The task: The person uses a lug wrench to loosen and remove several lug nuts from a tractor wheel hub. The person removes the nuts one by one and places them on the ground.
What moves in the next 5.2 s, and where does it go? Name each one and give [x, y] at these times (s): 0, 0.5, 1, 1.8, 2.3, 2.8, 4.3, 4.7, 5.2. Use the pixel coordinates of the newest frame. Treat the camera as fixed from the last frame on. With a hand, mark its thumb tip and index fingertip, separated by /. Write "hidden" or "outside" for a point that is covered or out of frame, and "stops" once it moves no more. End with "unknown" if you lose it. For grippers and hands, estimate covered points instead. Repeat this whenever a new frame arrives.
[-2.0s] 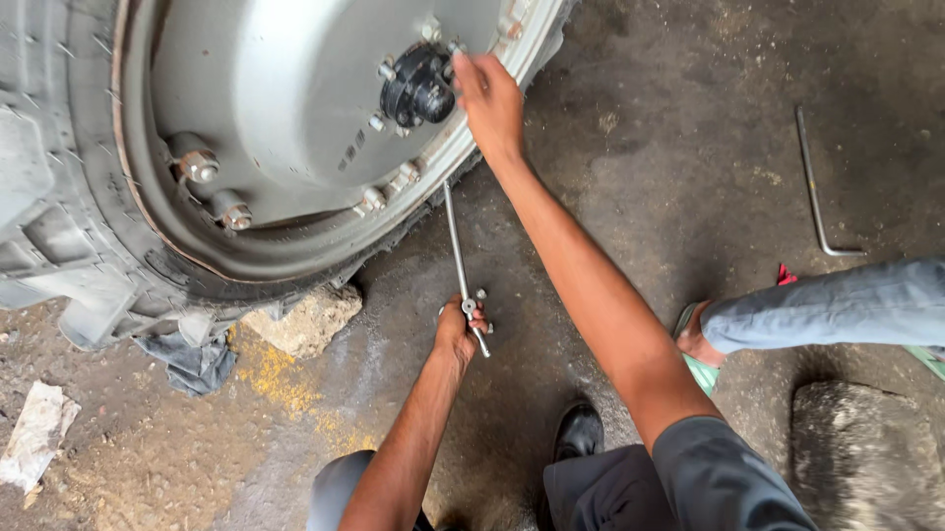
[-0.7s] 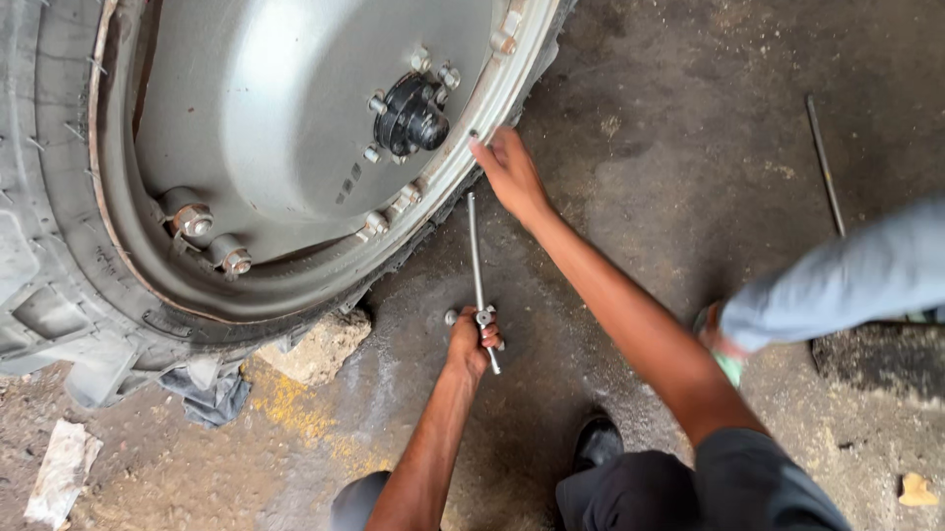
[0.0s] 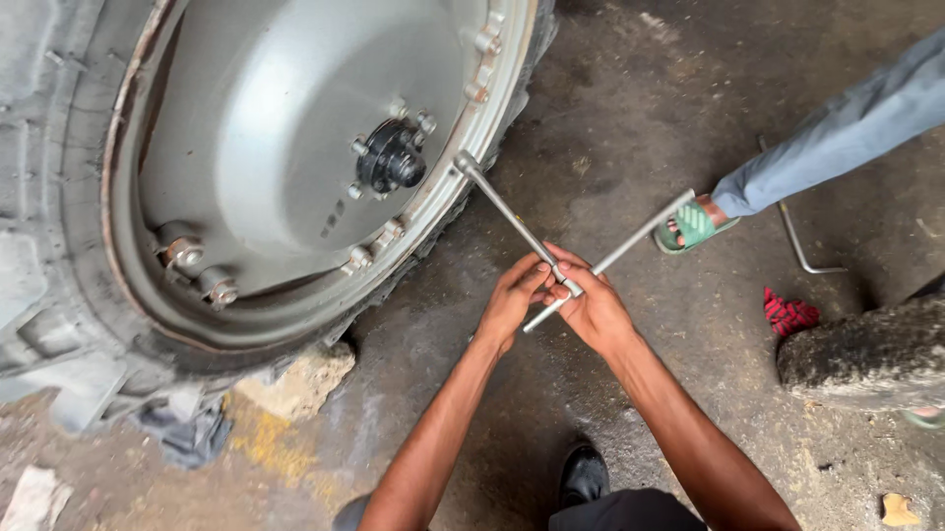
T-handle lug wrench: [534, 245] [530, 210] [514, 196] [552, 249] [550, 222] [536, 228] [526, 194] [517, 176] [517, 180]
left hand: [544, 271]/[551, 257] [546, 242]/[542, 220] [541, 236]/[530, 216] [457, 138]/[458, 121] [440, 136]/[436, 122] [438, 141]/[437, 127] [437, 118]/[429, 113] [545, 208]/[566, 228] [544, 188]/[587, 193]
right hand: [564, 269]/[545, 251] [569, 227]/[545, 214] [547, 222]/[535, 206] [578, 268]/[564, 257] [580, 240]/[565, 229] [565, 242]/[549, 232] [561, 238]/[549, 194] [569, 219]/[556, 177] [586, 258]/[570, 274]

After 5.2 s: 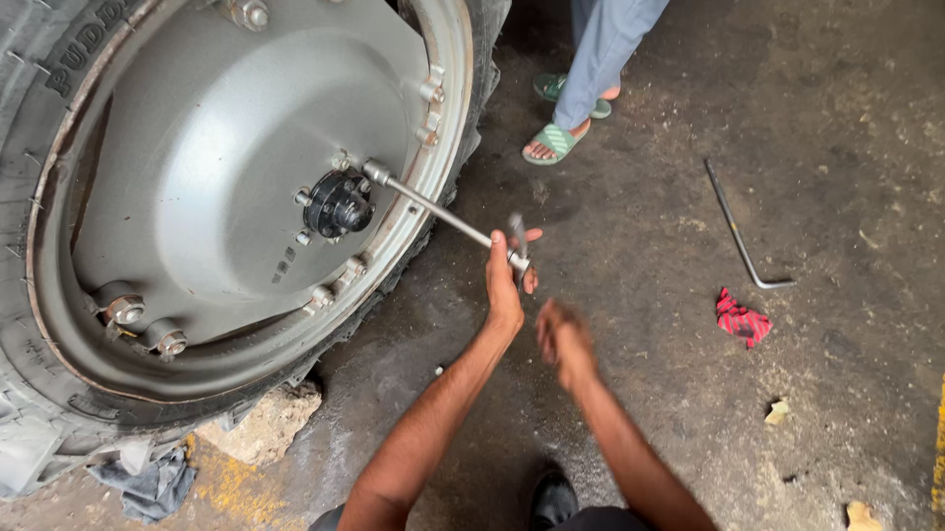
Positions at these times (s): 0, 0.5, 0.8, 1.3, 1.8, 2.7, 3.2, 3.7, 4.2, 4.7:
T-handle lug wrench: [467, 229] [465, 247] [477, 238] [469, 240] [462, 246] [442, 342] [439, 336] [432, 340] [426, 348] [421, 348]
left hand: [492, 235]/[538, 237] [516, 265]/[540, 282] [523, 252]/[543, 260] [511, 257]/[519, 264] [509, 272]/[519, 285] [463, 343]/[477, 353] [455, 339]/[472, 351] [446, 339]/[462, 351] [437, 342]/[455, 355] [432, 346]/[448, 357]
right hand: [545, 298]/[531, 314] [557, 236]/[555, 225] [493, 379]/[473, 376] [555, 286]/[546, 288] [415, 174]/[420, 171] [388, 162]/[390, 170] [392, 168]/[388, 179] [396, 169]/[392, 184] [396, 176]/[397, 173] [389, 204]/[378, 215]

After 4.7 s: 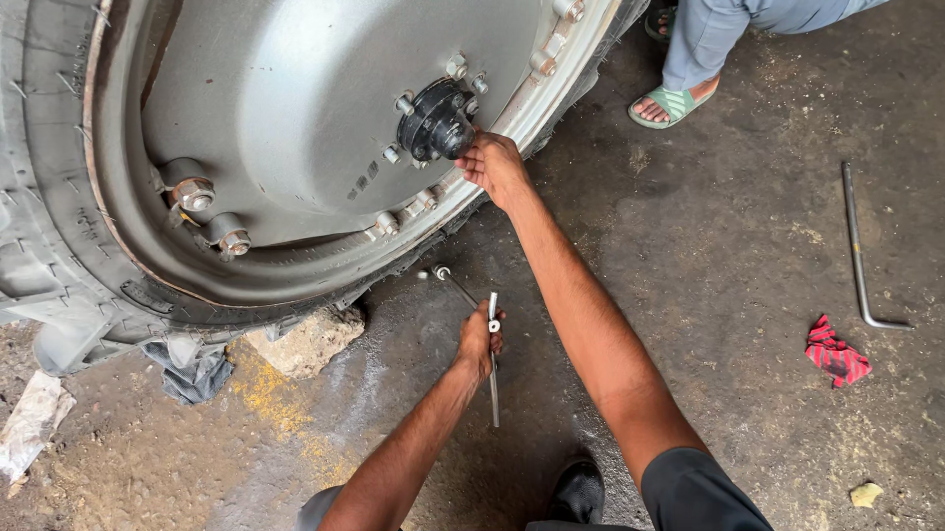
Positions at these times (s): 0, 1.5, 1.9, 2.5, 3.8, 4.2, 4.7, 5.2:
T-handle lug wrench: [472, 301] [470, 303] [469, 303] [469, 302] [468, 300] [464, 301] [430, 322] [422, 326]
silver lug nut: hidden hidden hidden hidden [479, 139] [465, 195] [453, 245] [454, 269]
left hand: [486, 301]/[501, 318] [483, 302]/[497, 321] [482, 302]/[497, 321] [483, 302]/[497, 320] [482, 301]/[497, 321] [477, 300]/[491, 321] [435, 333]/[445, 351] [416, 342]/[422, 344]
right hand: [477, 129]/[461, 140] [471, 131]/[462, 129] [474, 128]/[469, 118] [475, 120]/[463, 126] [484, 115]/[467, 126] [478, 133]/[473, 129] [482, 256]/[482, 253] [453, 273]/[450, 261]

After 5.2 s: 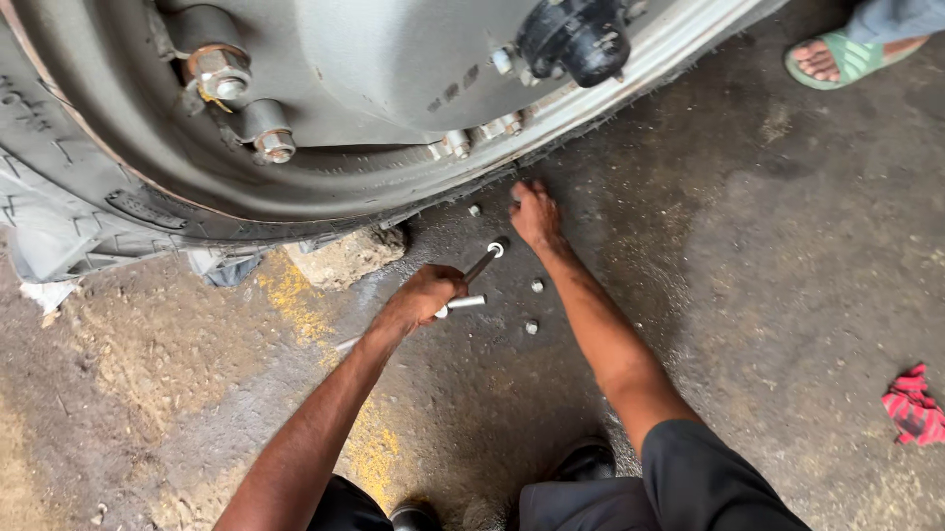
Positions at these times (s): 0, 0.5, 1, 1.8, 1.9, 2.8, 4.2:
T-handle lug wrench: [471, 274] [477, 274] [491, 285] [646, 381] [683, 425] [691, 422] [28, 405]
silver lug nut: [537, 285] [537, 285] [559, 279] [768, 481] outside outside hidden
silver lug nut: [532, 326] [532, 326] [532, 326] [748, 480] outside outside hidden
silver lug nut: [474, 209] [500, 209] [608, 309] [777, 466] [803, 520] outside hidden
silver lug nut: [515, 204] [508, 222] [585, 303] [732, 456] [768, 512] outside hidden
left hand: [461, 292]/[466, 294] [474, 293]/[472, 297] [490, 301]/[488, 289] [626, 398]/[631, 372] [665, 446]/[668, 413] [702, 464]/[696, 423] outside
right hand: [512, 207]/[512, 192] [496, 211]/[496, 208] [538, 282]/[549, 271] [711, 440]/[702, 421] [764, 499]/[759, 480] [652, 472]/[634, 463] outside

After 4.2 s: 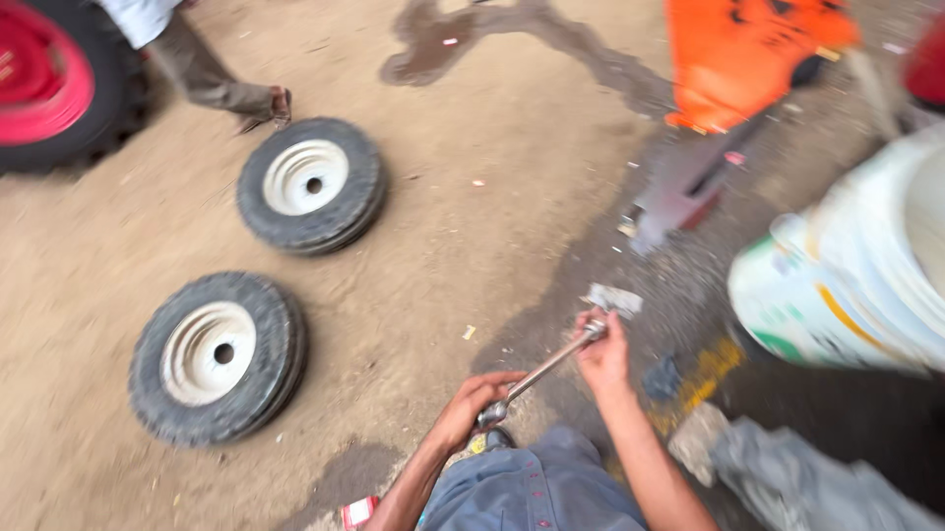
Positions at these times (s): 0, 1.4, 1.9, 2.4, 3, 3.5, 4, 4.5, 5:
T-handle lug wrench: [534, 376] [393, 326] [367, 439] [322, 526] outside outside outside outside outside
left hand: [502, 392]/[525, 377] [319, 313]/[330, 331] [318, 477]/[339, 478] outside outside outside outside outside outside
right hand: [611, 310]/[591, 308] [455, 340]/[469, 328] [407, 345]/[405, 356] [358, 398]/[359, 411] [342, 518]/[347, 518] outside outside outside outside

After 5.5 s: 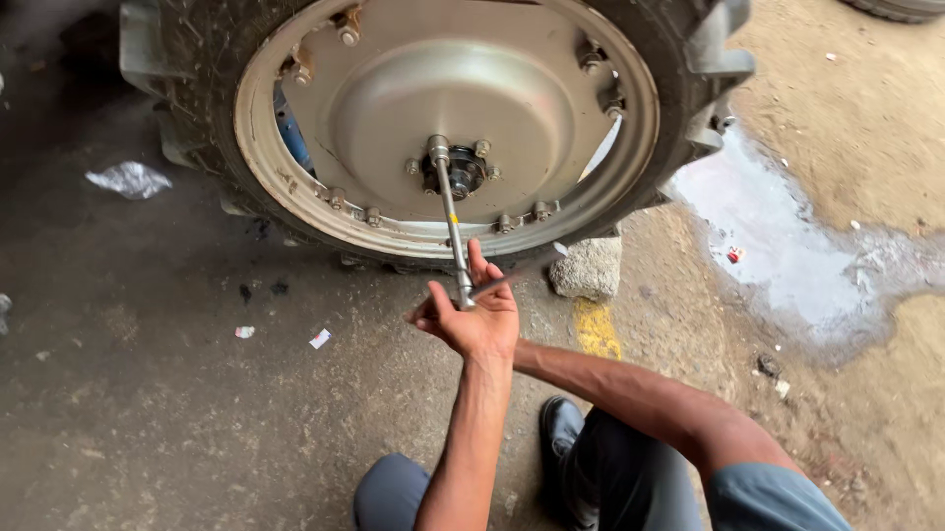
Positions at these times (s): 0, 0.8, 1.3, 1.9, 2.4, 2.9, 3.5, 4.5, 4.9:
T-handle lug wrench: [456, 248] [419, 216] [460, 212] [459, 212] [478, 183] [443, 208] [450, 210] [437, 191] [434, 201]
left hand: [433, 286]/[468, 251] [419, 275]/[445, 271] [381, 257]/[383, 219] [501, 312]/[522, 295] [499, 274]/[501, 267] [405, 283]/[408, 253] [426, 279]/[418, 224] [435, 264]/[408, 225] [389, 275]/[427, 258]
right hand: [460, 320]/[445, 315] [457, 210]/[445, 220] [454, 203]/[452, 211] [454, 194]/[453, 202] [477, 146]/[479, 160] [438, 172]/[440, 182] [439, 175]/[440, 180] [441, 210]/[418, 205] [426, 205]/[424, 214]

